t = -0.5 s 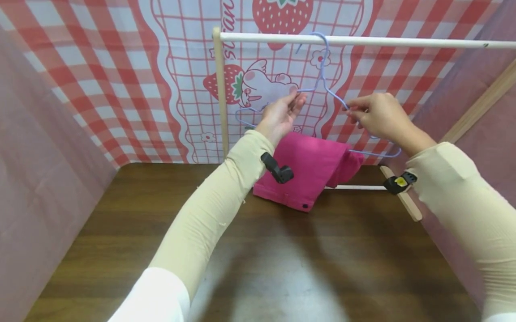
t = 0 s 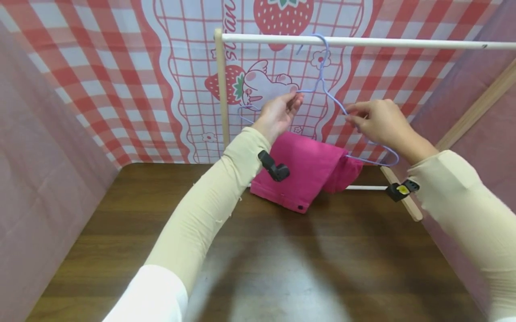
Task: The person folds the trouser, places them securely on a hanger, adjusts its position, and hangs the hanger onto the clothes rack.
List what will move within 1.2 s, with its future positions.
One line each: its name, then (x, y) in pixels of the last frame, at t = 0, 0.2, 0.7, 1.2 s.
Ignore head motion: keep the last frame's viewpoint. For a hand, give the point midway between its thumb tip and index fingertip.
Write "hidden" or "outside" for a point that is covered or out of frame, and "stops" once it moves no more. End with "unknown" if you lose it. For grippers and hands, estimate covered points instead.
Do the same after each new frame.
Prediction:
left hand: (301, 91) (299, 94) (274, 118) (247, 158)
right hand: (350, 117) (353, 120) (356, 132) (333, 168)

